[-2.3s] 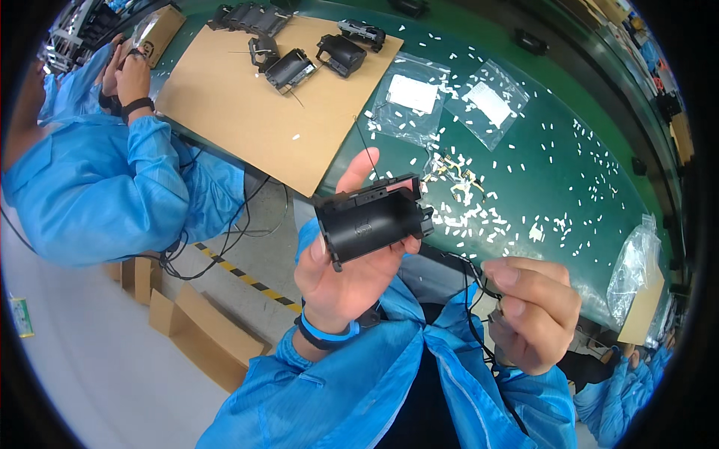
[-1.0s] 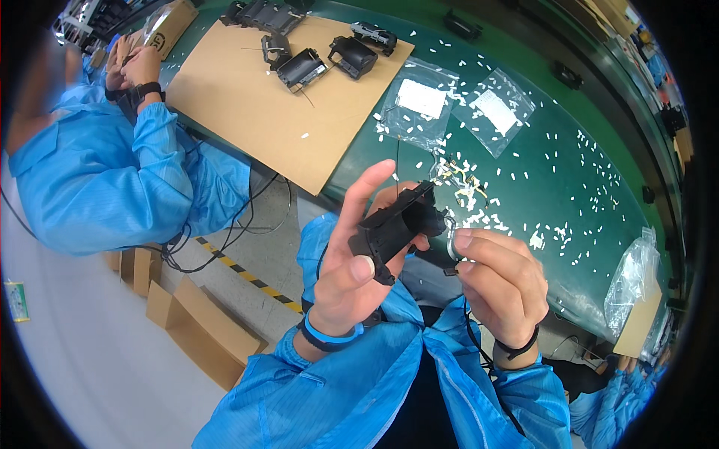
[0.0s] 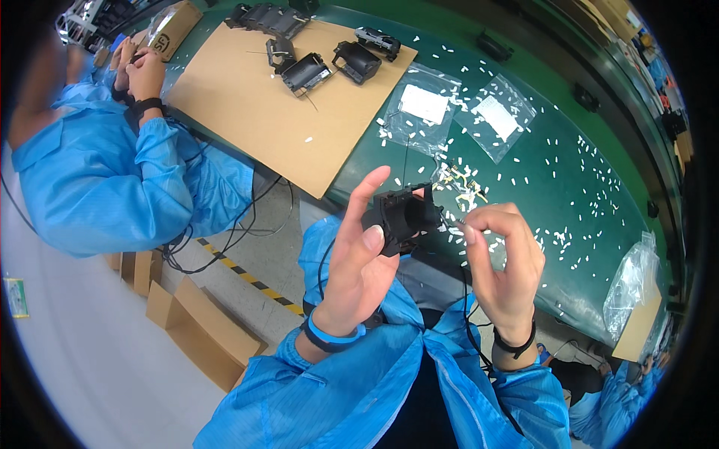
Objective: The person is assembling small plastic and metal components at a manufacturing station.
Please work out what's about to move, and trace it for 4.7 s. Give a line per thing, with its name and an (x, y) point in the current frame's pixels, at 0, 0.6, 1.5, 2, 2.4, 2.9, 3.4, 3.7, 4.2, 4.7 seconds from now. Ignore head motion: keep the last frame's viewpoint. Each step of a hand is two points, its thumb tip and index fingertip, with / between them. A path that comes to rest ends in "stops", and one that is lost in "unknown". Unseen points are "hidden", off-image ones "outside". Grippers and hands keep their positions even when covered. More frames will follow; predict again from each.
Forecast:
black plastic housing: (404, 218) (404, 218) (402, 216) (404, 217) (412, 224) (407, 224) (405, 227) (406, 233) stops
thin wire harness with small board: (456, 221) (451, 224) (457, 218) (453, 225) (462, 228) (458, 233) (457, 249) (460, 255) (448, 268) (450, 259)
left hand: (373, 225)/(389, 171) (386, 231)/(387, 169) (358, 211)/(398, 179) (360, 206)/(407, 187) (368, 214)/(412, 192) (358, 214)/(404, 188) (354, 222)/(402, 187) (363, 233)/(402, 189) (367, 241)/(397, 186) (363, 243)/(394, 186)
right hand: (469, 232)/(477, 224) (456, 235)/(465, 228) (471, 227)/(476, 213) (469, 252)/(473, 231) (475, 248)/(480, 228) (475, 252)/(480, 239) (469, 263)/(478, 254) (469, 260)/(482, 255) (444, 277)/(462, 267) (451, 279)/(459, 262)

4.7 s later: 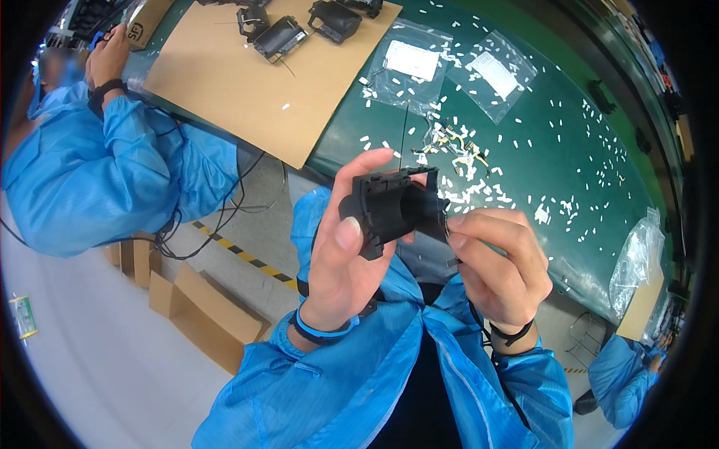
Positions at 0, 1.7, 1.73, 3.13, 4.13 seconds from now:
black plastic housing: (393, 209) (397, 202) (397, 201) (408, 263) (416, 260)
thin wire harness with small board: (448, 232) (449, 209) (452, 208) (428, 241) (442, 241)
left hand: (340, 219)/(380, 151) (340, 192)/(391, 154) (339, 194)/(390, 154) (410, 234)/(416, 225) (420, 256)/(416, 232)
right hand: (449, 255)/(458, 236) (458, 223)/(464, 198) (456, 223)/(465, 193) (455, 249)/(437, 240) (436, 254)/(439, 238)

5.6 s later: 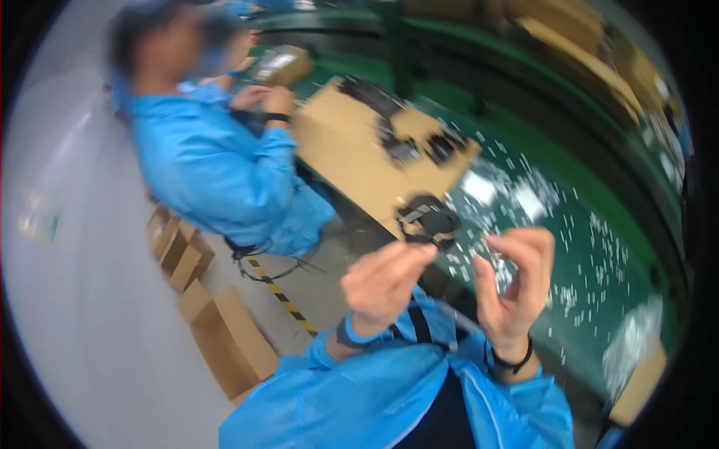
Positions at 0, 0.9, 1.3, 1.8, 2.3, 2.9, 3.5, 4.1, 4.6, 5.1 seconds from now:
black plastic housing: (427, 221) (489, 170) (516, 163) (501, 173) (553, 199) (619, 191) (630, 211) stops
thin wire harness with small board: (433, 230) (488, 222) (487, 227) (487, 230) hidden hidden hidden hidden hidden hidden
thin wire harness with small board: hidden hidden hidden hidden hidden hidden (506, 260) (501, 244) (506, 236) (504, 238)
left hand: (427, 252)/(427, 243) (474, 242)/(476, 230) (476, 246)/(477, 237) (475, 239)/(476, 226) (497, 260)/(483, 236) (553, 341)/(563, 363) (475, 278)/(475, 261) (487, 249)/(493, 242) (483, 256)/(498, 236) (489, 250)/(493, 237)
right hand: (473, 260)/(486, 234) (491, 239)/(498, 225) (499, 239)/(504, 230) (500, 246)/(499, 222) (568, 223)/(563, 211) (619, 196)/(631, 190) (518, 262)/(521, 258) (510, 255)/(512, 249) (500, 256)/(503, 251) (500, 253)/(504, 248)

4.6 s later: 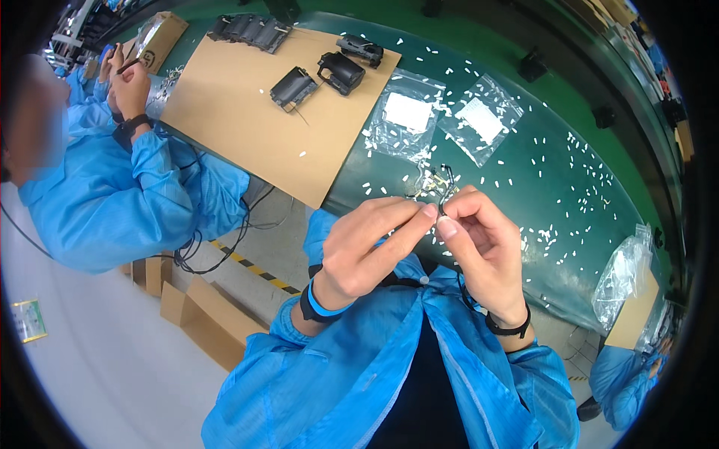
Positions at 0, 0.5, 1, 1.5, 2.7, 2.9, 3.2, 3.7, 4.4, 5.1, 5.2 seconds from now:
black plastic housing: (293, 89) (293, 89) (293, 89) (293, 89) (293, 89) (293, 89) (293, 89) (293, 89) (355, 111) (410, 165) (427, 161)
thin wire harness with small board: (444, 196) (441, 201) (443, 200) (447, 202) (441, 216) (431, 217) (422, 231) (461, 230) (390, 222) (422, 203) (429, 197)
left hand: (412, 229)/(427, 206) (419, 220)/(420, 206) (417, 226)/(417, 213) (413, 230)/(411, 214) (395, 251)/(359, 213) (415, 249)/(398, 219) (412, 240)/(396, 208) (300, 102)/(272, 91) (333, 129)/(330, 111) (420, 195)/(406, 135) (429, 207)/(417, 140)
right hand: (438, 228)/(441, 219) (437, 224)/(441, 219) (435, 226)/(440, 223) (438, 227)/(445, 224) (445, 235)/(440, 238) (440, 238)/(432, 241) (432, 240)/(442, 220) (442, 219)/(445, 219) (400, 226)/(399, 225) (431, 201)/(430, 188) (440, 195)/(438, 180)

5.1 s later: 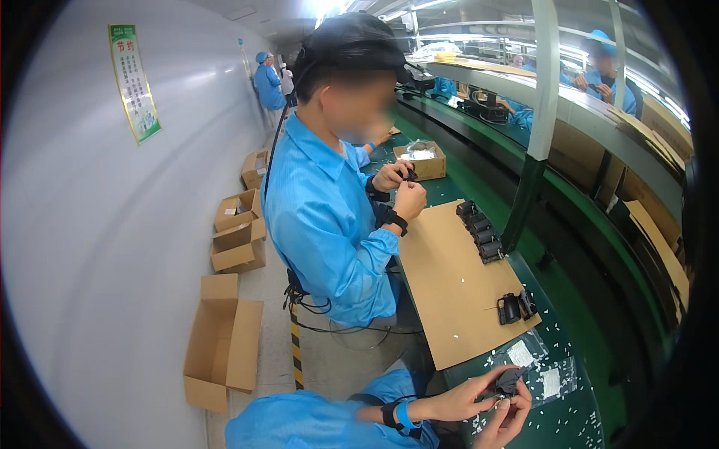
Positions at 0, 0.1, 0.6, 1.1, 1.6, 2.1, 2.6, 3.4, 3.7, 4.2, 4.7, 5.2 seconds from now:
black plastic housing: (506, 382) (516, 384) (498, 387) (479, 393) (483, 400) (489, 406) (492, 400) (488, 394) (487, 396) (488, 396) (485, 392) (480, 418)
thin wire harness with small board: (499, 402) (504, 401) (505, 411) (507, 424) (503, 424) (511, 417) (516, 408) (508, 411) (510, 410) (505, 409) (499, 407) (496, 416)
left hand: (498, 399)/(517, 365) (499, 407)/(519, 371) (483, 387)/(498, 374) (468, 376)/(499, 358) (472, 393)/(497, 361) (479, 407)/(497, 368) (487, 393)/(498, 373) (479, 386)/(496, 368) (482, 388)/(495, 369) (481, 385)/(495, 368) (471, 377)/(496, 368) (468, 429)/(501, 400)
right hand: (505, 402)/(508, 397) (511, 402)/(514, 396) (497, 418)/(502, 416) (500, 430)/(515, 425) (499, 427)/(509, 422) (511, 420)/(523, 412) (516, 412)/(526, 406) (508, 418)/(516, 413) (509, 418)/(517, 414) (506, 416)/(515, 407) (499, 414)/(506, 405) (502, 418)/(509, 414)

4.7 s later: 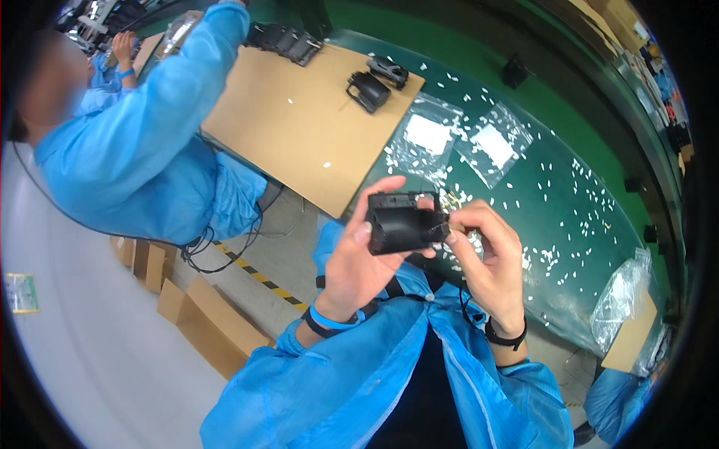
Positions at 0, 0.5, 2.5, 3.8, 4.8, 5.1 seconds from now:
black plastic housing: (406, 222) (427, 261) (421, 267) (441, 263) (411, 206) (422, 206)
thin wire harness with small board: (443, 228) (446, 246) (442, 247) (446, 258) (438, 234) (434, 229)
left hand: (362, 223)/(399, 177) (422, 285)/(437, 219) (427, 253)/(431, 234) (425, 263)/(427, 248) (414, 256)/(420, 242) (419, 252)/(421, 236)
right hand: (452, 236)/(451, 221) (458, 244)/(464, 236) (462, 259)/(451, 245) (447, 266)/(449, 258) (447, 251)/(454, 239) (445, 248)/(448, 236)

